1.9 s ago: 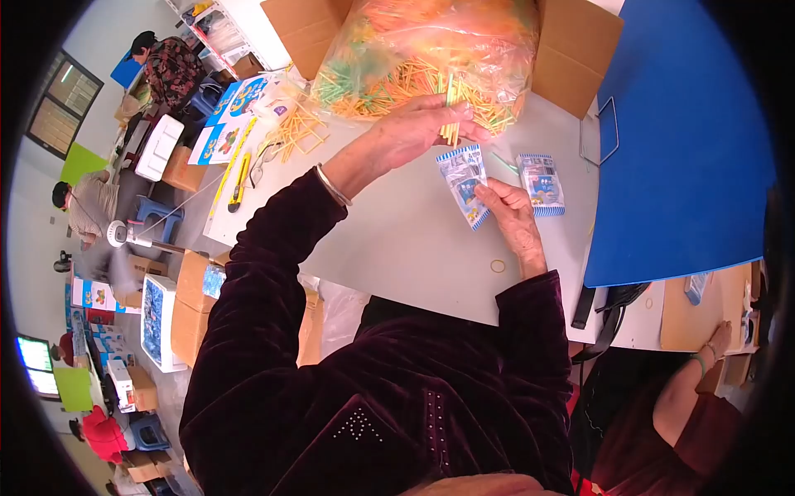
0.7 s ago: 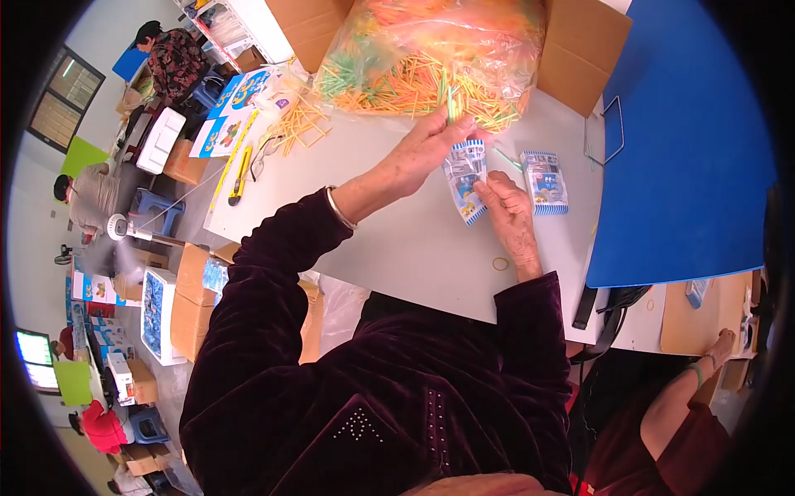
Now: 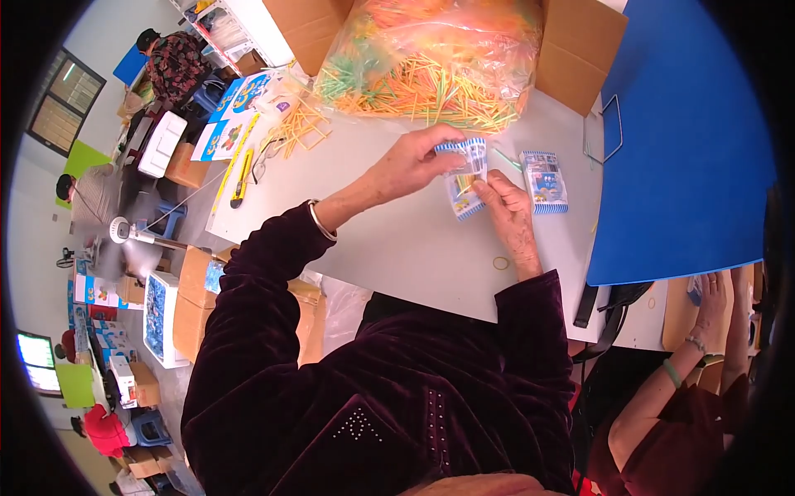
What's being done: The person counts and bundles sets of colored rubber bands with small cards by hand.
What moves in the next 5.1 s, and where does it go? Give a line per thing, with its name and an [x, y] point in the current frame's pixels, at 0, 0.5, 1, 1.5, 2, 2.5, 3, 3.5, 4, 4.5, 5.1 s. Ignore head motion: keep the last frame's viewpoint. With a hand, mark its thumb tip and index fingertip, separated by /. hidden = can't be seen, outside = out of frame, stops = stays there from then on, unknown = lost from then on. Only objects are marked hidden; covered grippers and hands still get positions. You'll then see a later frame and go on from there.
blue-striped clear pouch: [463, 177] [475, 183] [478, 181] [478, 179] [476, 183] [473, 188] [473, 190] [470, 194] [468, 194] [469, 193] [468, 186]
small bunch of orange sticks: hidden hidden hidden [423, 86] [450, 120] [474, 123] [469, 142] [469, 152] [472, 153] [471, 157] hidden
left hand: [457, 157]/[461, 145] [416, 99]/[409, 100] [411, 101]/[411, 99] [434, 89]/[425, 90] [455, 100]/[462, 108] [482, 112]/[487, 121] [479, 144]/[486, 148] [471, 133]/[479, 149] [470, 129]/[482, 146] [472, 136]/[487, 152] [469, 157]/[477, 142]
right hand: [477, 186]/[476, 185] [472, 188]/[466, 186] [475, 186]/[469, 182] [477, 185]/[468, 182] [475, 186]/[467, 186] [474, 188]/[464, 193] [472, 192]/[462, 193] [476, 190]/[464, 189] stops

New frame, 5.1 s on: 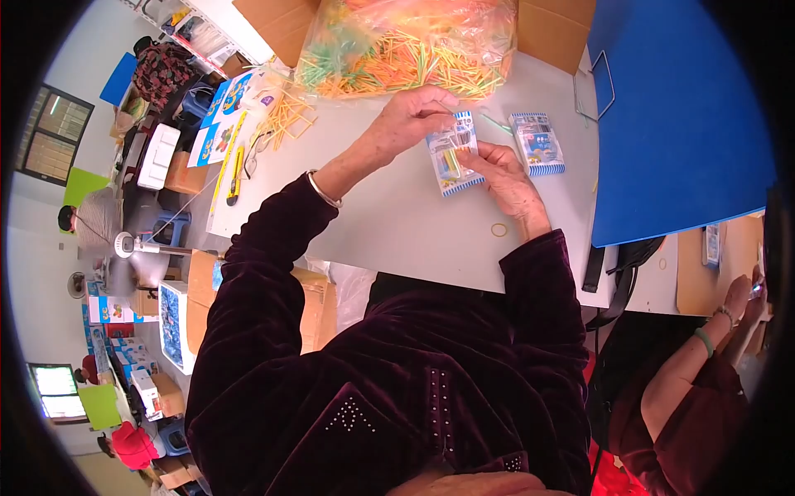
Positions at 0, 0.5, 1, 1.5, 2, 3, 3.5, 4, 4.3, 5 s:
blue-striped clear pouch: [455, 153] [454, 152] [466, 152] [479, 138] [477, 139] [464, 151] [464, 153] [453, 153] [376, 174] [375, 173]
blue-striped clear pouch: [537, 143] [537, 143] [537, 143] [537, 143] [537, 143] [537, 143] [537, 143] [537, 143] [535, 142] [497, 131]
few pale yellow sticks: hidden hidden hidden hidden hidden [457, 95] [465, 132] hidden hidden hidden
left hand: [451, 123]/[458, 107] [459, 137]/[464, 117] [437, 104]/[445, 92] [404, 88]/[397, 89] [417, 86]/[412, 84] [461, 102]/[470, 84] [465, 117]/[468, 122] [457, 132]/[463, 115] [393, 149]/[394, 136] [475, 108]/[473, 92]
right hand: [462, 151]/[451, 151] [454, 164]/[446, 164] [462, 158]/[456, 161] [477, 142]/[470, 141] [475, 144]/[468, 143] [463, 155]/[456, 153] [461, 155]/[453, 158] [458, 160]/[455, 167] [543, 141]/[561, 138] [507, 129]/[513, 122]

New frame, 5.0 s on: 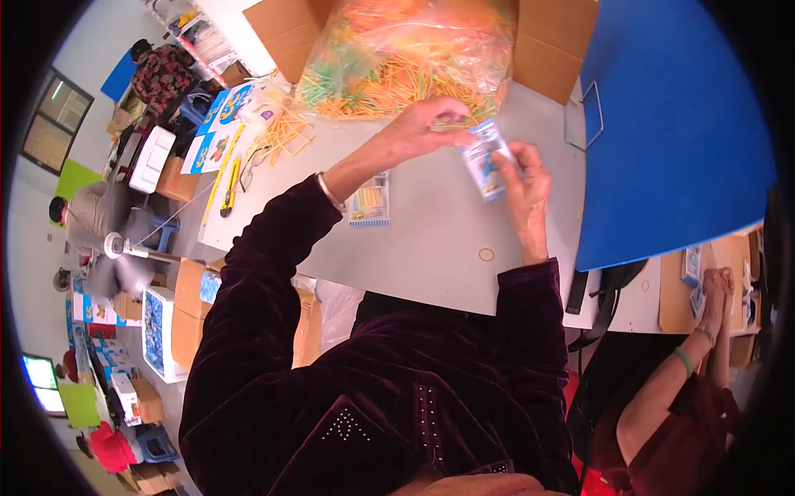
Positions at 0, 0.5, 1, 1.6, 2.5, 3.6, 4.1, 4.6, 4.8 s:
blue-striped clear pouch: [489, 160] [444, 179] [442, 174] [440, 176] [447, 167] [459, 160] [453, 166] stops
left hand: [470, 139]/[469, 123] [448, 163]/[443, 160] [398, 103]/[410, 93] [387, 91]/[395, 85] [395, 66]/[394, 63] [438, 71]/[441, 78] [443, 85]/[451, 94] [434, 88]/[445, 99] [436, 86]/[445, 95]
right hand: [498, 159]/[505, 152] [453, 176]/[451, 179] [453, 177]/[463, 190] [453, 177]/[460, 188] [459, 171]/[466, 187] [469, 162]/[464, 170] [466, 167]/[459, 175] stops

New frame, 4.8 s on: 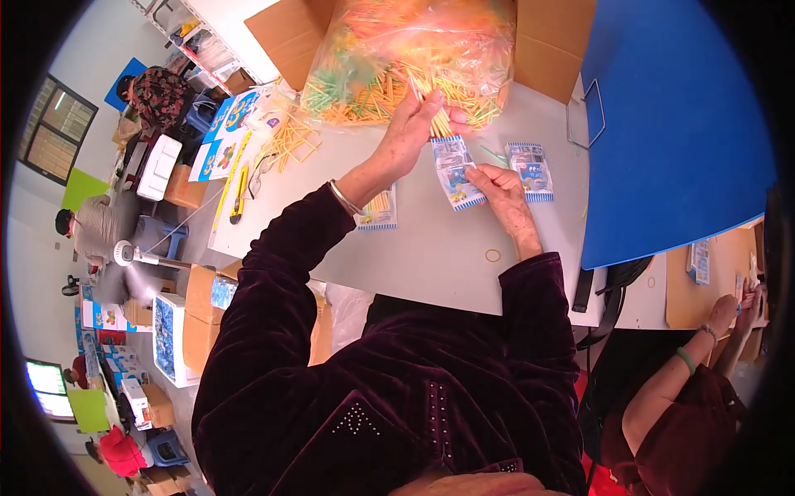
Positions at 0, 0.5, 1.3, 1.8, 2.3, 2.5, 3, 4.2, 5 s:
blue-striped clear pouch: [457, 172] [454, 176] [449, 181] [453, 179] [452, 179] [451, 182] [451, 184] [455, 187] [440, 121]
bunch of yellow and orange sticks: [434, 109] [432, 114] [425, 123] [423, 125] [420, 123] [414, 120] [408, 122] [427, 134] [434, 107]
left hand: [437, 91]/[447, 100] [435, 96]/[454, 109] [424, 104]/[449, 117] [421, 108]/[445, 123] [414, 102]/[438, 115] [409, 97]/[432, 110] [403, 98]/[430, 108] [441, 134]/[456, 137] [434, 79]/[444, 89]
right hand: [469, 172]/[462, 181] [465, 176]/[459, 181] [461, 181]/[455, 184] [463, 179]/[458, 181] [465, 181]/[460, 185] [463, 182]/[457, 186] [462, 186]/[459, 187] [461, 185]/[457, 188] [445, 123]/[440, 124]

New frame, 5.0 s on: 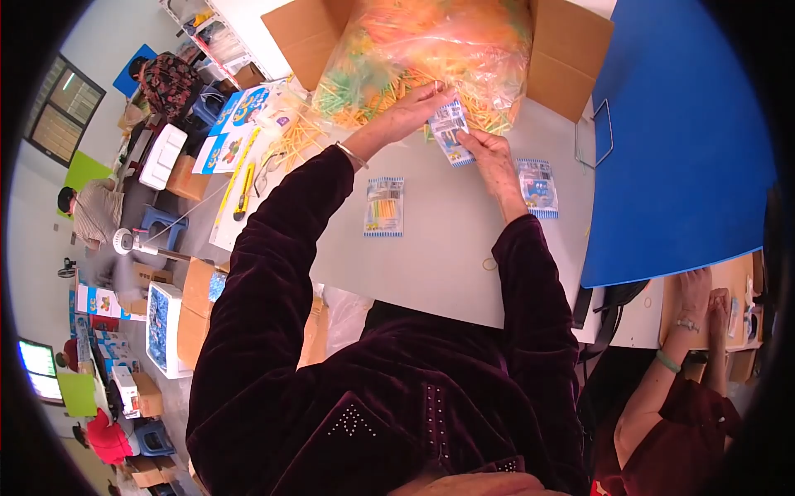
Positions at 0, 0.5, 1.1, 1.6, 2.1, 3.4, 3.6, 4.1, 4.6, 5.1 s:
blue-striped clear pouch: [452, 133] [452, 125] [476, 144] [517, 162] [492, 165] [475, 179] [476, 179] [500, 170] [506, 167] [500, 169]
bunch of yellow and orange sticks: [447, 119] [452, 127] [473, 149] [513, 164] [487, 168] hidden hidden hidden hidden hidden
few thin colored sticks: hidden hidden hidden hidden hidden [475, 127] [479, 142] hidden hidden hidden
left hand: [450, 91]/[459, 101] [452, 99]/[457, 90] [481, 124]/[488, 108] [458, 171]/[468, 165] [425, 119]/[419, 108] [480, 129]/[481, 118] [481, 135]/[486, 130] [430, 152]/[433, 152] [443, 130]/[445, 129] [432, 117]/[430, 115]
right hand: [458, 136]/[452, 135] [461, 125]/[456, 123] [480, 144]/[472, 141] [521, 159]/[512, 158] [495, 162]/[489, 158] [480, 174]/[471, 171] [482, 173]/[472, 170] [502, 166]/[494, 164] [511, 161]/[503, 159] [506, 163]/[497, 163]

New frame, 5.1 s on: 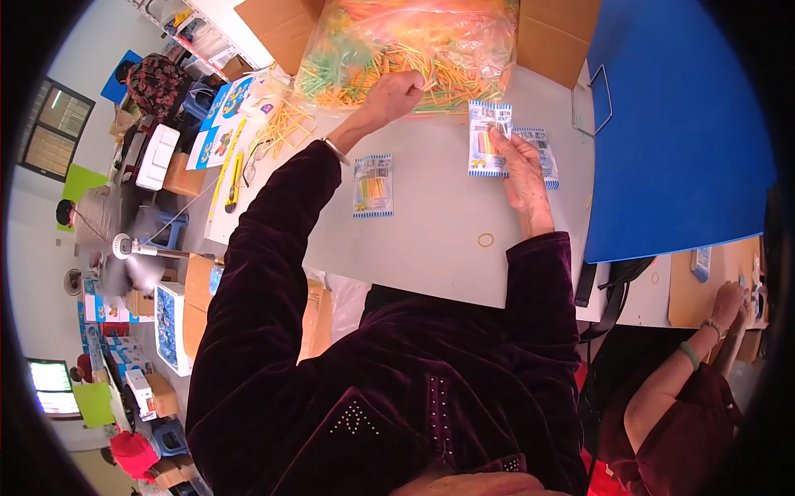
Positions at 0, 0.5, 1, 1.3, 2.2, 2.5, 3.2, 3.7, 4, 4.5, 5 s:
blue-striped clear pouch: [489, 139] [474, 148] [474, 148] [465, 141] [377, 186] stops
blue-striped clear pouch: [537, 157] [537, 157] [537, 157] [537, 157] [528, 156] [540, 143] [476, 138] [467, 150] [458, 158] stops
blue-striped clear pouch: hidden hidden hidden hidden hidden [524, 158] [461, 161] [441, 155] stops
thin yellow-green stick: [422, 86] [460, 81] [474, 122] hidden hidden hidden hidden hidden hidden hidden hidden
left hand: [417, 90]/[414, 88] [463, 90]/[463, 58] [475, 110]/[479, 109] [470, 118]/[477, 108] [410, 155]/[408, 140] [457, 159]/[459, 143] [467, 136]/[467, 121] [467, 136]/[468, 133] [457, 138]/[457, 136] [393, 83]/[399, 77] [403, 78]/[405, 72]
right hand: [495, 132]/[487, 132] [481, 138]/[469, 141] [480, 140]/[470, 136] [483, 140]/[469, 142] [533, 152]/[550, 153] [546, 146]/[559, 144] [482, 142]/[488, 128] [481, 141]/[480, 141] [469, 148]/[471, 152] [475, 148]/[481, 158] [474, 150]/[481, 158]

